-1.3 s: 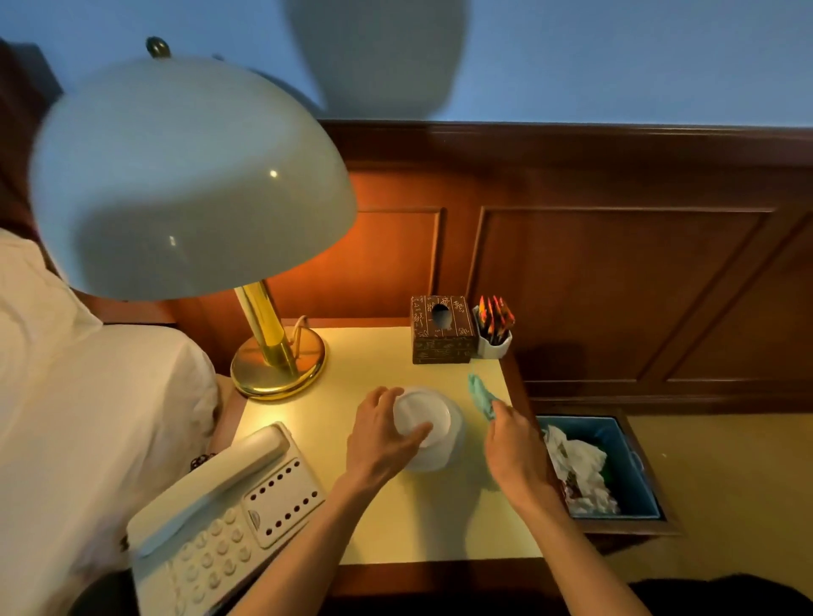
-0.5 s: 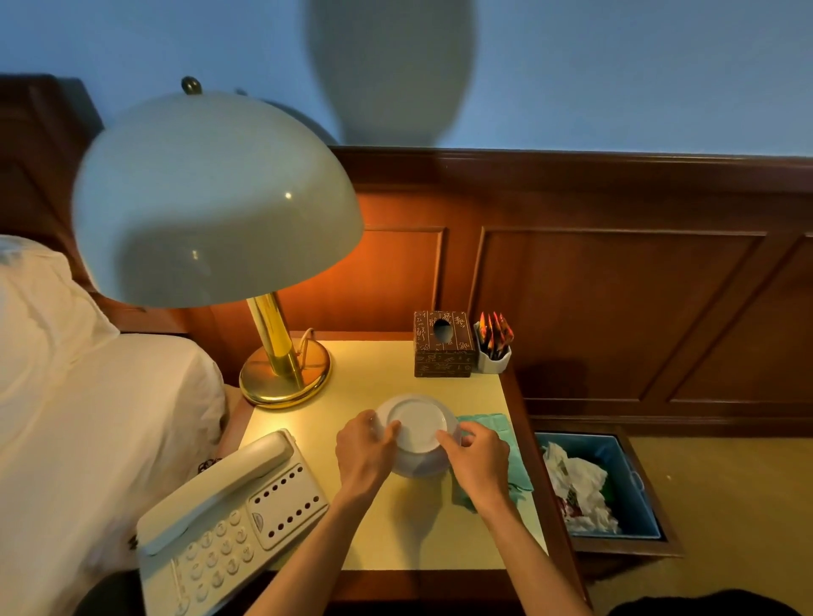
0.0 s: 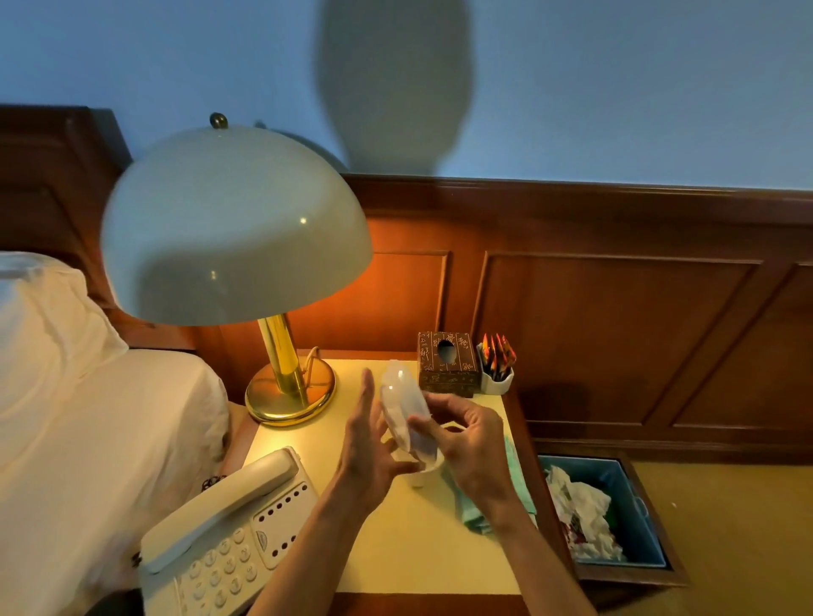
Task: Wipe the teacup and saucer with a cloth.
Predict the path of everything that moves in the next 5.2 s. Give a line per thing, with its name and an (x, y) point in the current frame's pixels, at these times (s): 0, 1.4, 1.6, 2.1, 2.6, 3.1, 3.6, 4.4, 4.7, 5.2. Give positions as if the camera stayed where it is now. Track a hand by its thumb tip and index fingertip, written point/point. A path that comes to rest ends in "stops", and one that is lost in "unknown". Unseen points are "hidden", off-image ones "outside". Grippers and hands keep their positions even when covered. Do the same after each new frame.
white saucer: (406, 409) (369, 344) (386, 381) (375, 325) (394, 335) (416, 274) (392, 290) (397, 308) (365, 292) (411, 312)
teal cloth: (502, 485) (387, 391) (392, 323) (390, 366) (418, 298) (409, 294) (429, 273) (425, 261) (395, 341) (463, 382)
left hand: (375, 378)/(394, 388) (318, 320)/(377, 325) (347, 330)/(405, 327) (323, 300)/(378, 304) (347, 294)/(404, 290) (362, 240)/(422, 250) (339, 251)/(402, 251) (346, 269)/(404, 263) (295, 247)/(353, 249) (368, 270)/(373, 256)
right hand: (410, 419)/(415, 395) (395, 430)/(370, 392) (383, 375)/(380, 321) (398, 409)/(376, 365) (419, 334)/(414, 291) (402, 342)/(391, 293) (432, 314)/(419, 269) (406, 305)/(408, 253) (415, 363)/(390, 330) (536, 303)/(481, 284)

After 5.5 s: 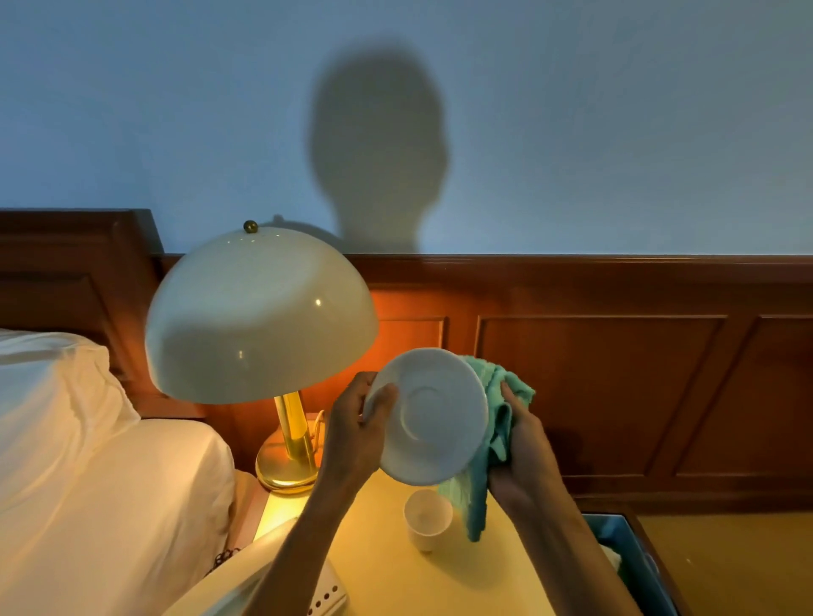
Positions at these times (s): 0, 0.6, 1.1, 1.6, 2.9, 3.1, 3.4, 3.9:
white saucer: (427, 415) (420, 406) (416, 383) (414, 390) (423, 415) (414, 406) (435, 428) (419, 411)
teal cloth: (490, 432) (475, 405) (463, 422) (438, 475) (439, 503) (428, 494) (434, 517) (473, 425)
left hand: (392, 384)/(397, 383) (389, 373)/(392, 376) (380, 351)/(382, 354) (378, 345)/(373, 330) (396, 364)/(394, 351) (381, 363)/(377, 348) (412, 371)/(408, 350) (391, 374)/(379, 374)
right hand: (500, 378)/(465, 373) (478, 401)/(439, 385) (479, 397)/(446, 381) (458, 389)/(424, 393) (464, 400)/(422, 406) (457, 401)/(415, 403) (446, 403)/(426, 415) (465, 388)/(454, 383)

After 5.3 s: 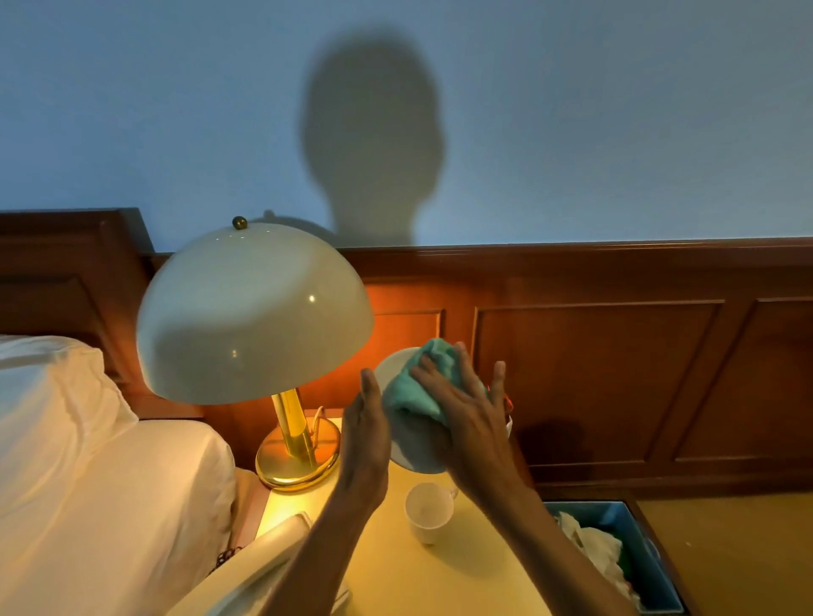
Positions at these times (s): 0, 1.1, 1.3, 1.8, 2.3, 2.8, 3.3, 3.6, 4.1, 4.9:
white saucer: (419, 414) (417, 399) (416, 413) (401, 375) (404, 353) (409, 350) (408, 348) (418, 380) (419, 405) (383, 458)
teal cloth: (424, 382) (461, 402) (451, 381) (435, 375) (439, 363) (447, 356) (445, 349) (452, 348) (455, 390) (476, 523)
left hand: (369, 368)/(401, 374) (385, 373)/(389, 386) (381, 352)/(378, 390) (347, 355)/(364, 365) (362, 327)/(363, 324) (364, 320)/(361, 314) (371, 328)/(369, 327) (382, 332)/(389, 348) (377, 377)/(381, 373) (358, 474)/(348, 459)
right hand: (413, 412)/(410, 366) (452, 390)/(458, 350) (445, 384)/(444, 343) (431, 381)/(455, 340) (436, 375)/(465, 331) (442, 366)/(468, 322) (441, 360)/(465, 316) (455, 358)/(453, 313) (460, 394)/(460, 353) (465, 552)/(479, 525)

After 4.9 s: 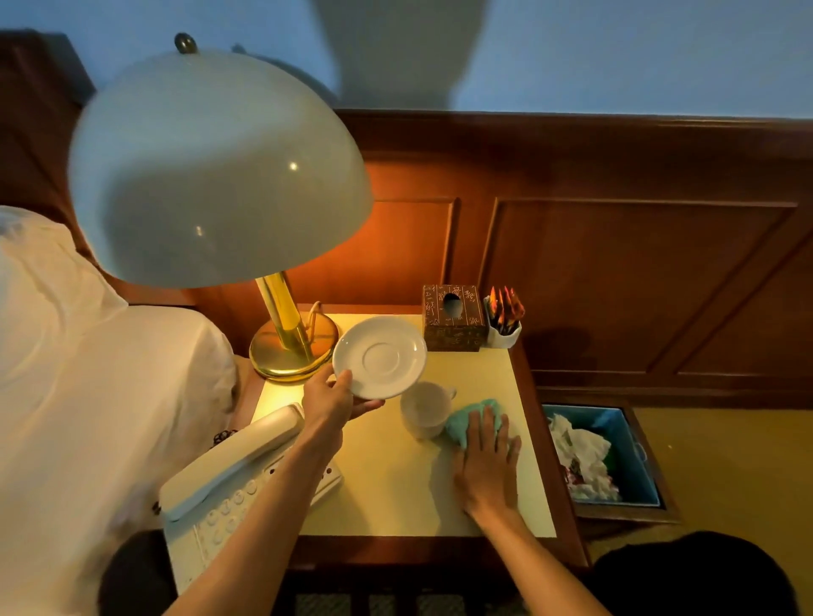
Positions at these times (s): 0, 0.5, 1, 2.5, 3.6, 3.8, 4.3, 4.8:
white saucer: (380, 357) (377, 330) stops
white teacup: (426, 410) (426, 410) (426, 410) (426, 410) (411, 417) (410, 416) (405, 425) (421, 315)
teal cloth: (473, 423) (463, 412) (462, 410) (462, 410) (489, 461) (482, 451) (497, 453) (499, 283)
left hand: (352, 371)/(343, 356) (362, 354)/(350, 345) (361, 347)/(354, 347) (446, 327)/(448, 305) (389, 397)/(390, 392) (385, 402)/(384, 404) (394, 399)/(392, 411) (388, 298)/(404, 327)
right hand: (459, 448)/(475, 424) (449, 438)/(462, 412) (450, 429)/(464, 407) (450, 426)/(463, 404) (480, 419)/(479, 412) (467, 472)/(490, 449) (517, 417)/(505, 425) (482, 301)/(491, 277)

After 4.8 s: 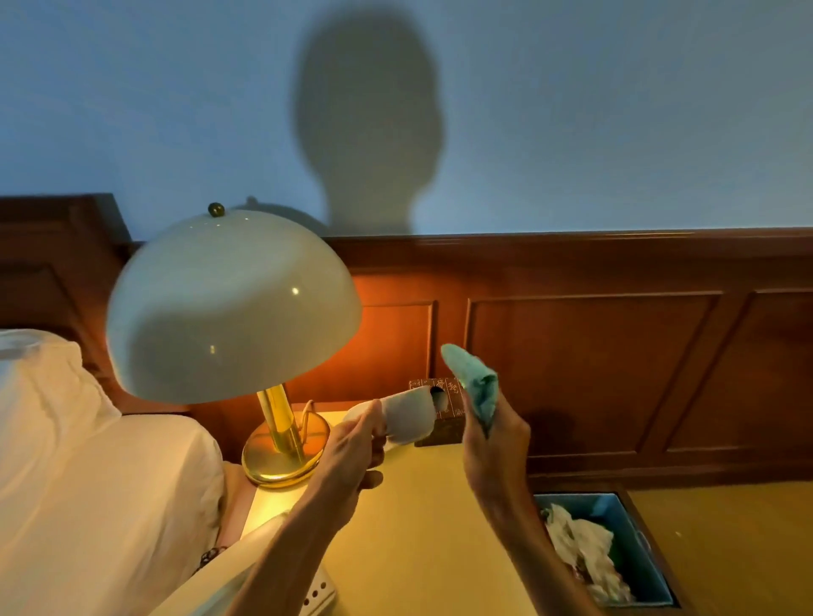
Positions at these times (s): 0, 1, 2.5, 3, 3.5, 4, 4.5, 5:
white teacup: (408, 414) (410, 406) (414, 415) (407, 376) (408, 348) (411, 394) (415, 359) (396, 382)
teal cloth: (473, 381) (442, 398) (428, 367) (438, 350) (446, 376) (442, 355) (438, 407) (431, 373)
left hand: (378, 401)/(393, 426) (374, 411)/(380, 446) (378, 392)/(380, 428) (396, 388)/(416, 413) (385, 383)/(404, 383) (363, 372)/(342, 406) (397, 400)/(407, 402) (394, 400)/(389, 424)
right hand: (459, 398)/(465, 376) (456, 364)/(422, 370) (433, 348)/(411, 362) (429, 353)/(420, 336) (470, 355)/(424, 342) (465, 328)/(417, 342) (460, 371)/(421, 367) (416, 384)/(416, 348)

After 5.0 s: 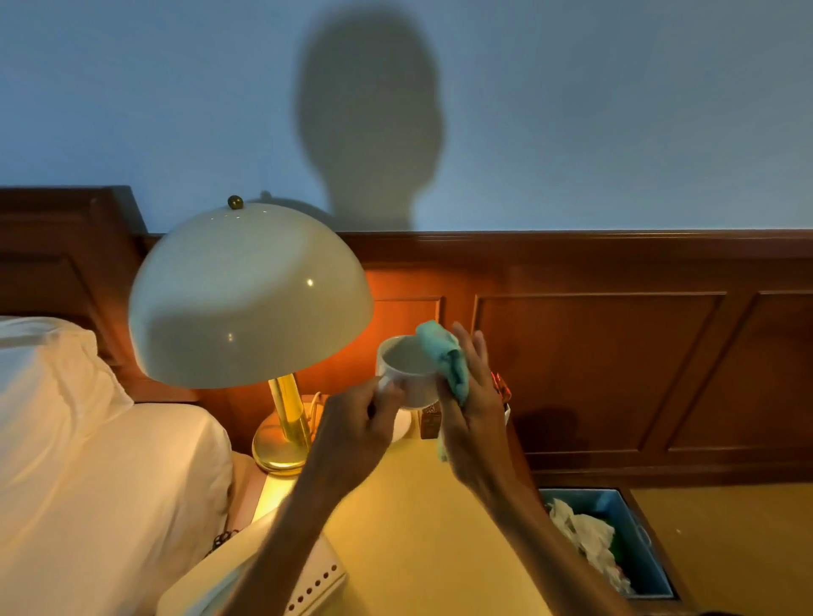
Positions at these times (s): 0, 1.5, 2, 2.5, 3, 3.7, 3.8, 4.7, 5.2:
white teacup: (409, 371) (404, 359) (409, 347) (412, 356) (406, 375) (412, 399) (412, 391) (403, 375) (406, 362)
teal cloth: (445, 362) (431, 379) (423, 395) (445, 393) (439, 423) (442, 400) (447, 407) (443, 401) (441, 392)
left hand: (410, 386)/(404, 410) (403, 387)/(403, 377) (418, 393)/(412, 395) (422, 387)/(408, 390) (397, 393)/(382, 388) (396, 351)/(407, 376) (395, 370)/(411, 391) (379, 366)/(413, 374) (443, 399)/(403, 338)
right hand: (431, 371)/(430, 338) (443, 400)/(418, 368) (431, 334)/(422, 349) (427, 371)/(410, 366) (425, 404)/(397, 386) (439, 356)/(410, 366) (448, 347)/(416, 357) (428, 335)/(415, 357) (426, 323)/(420, 354)

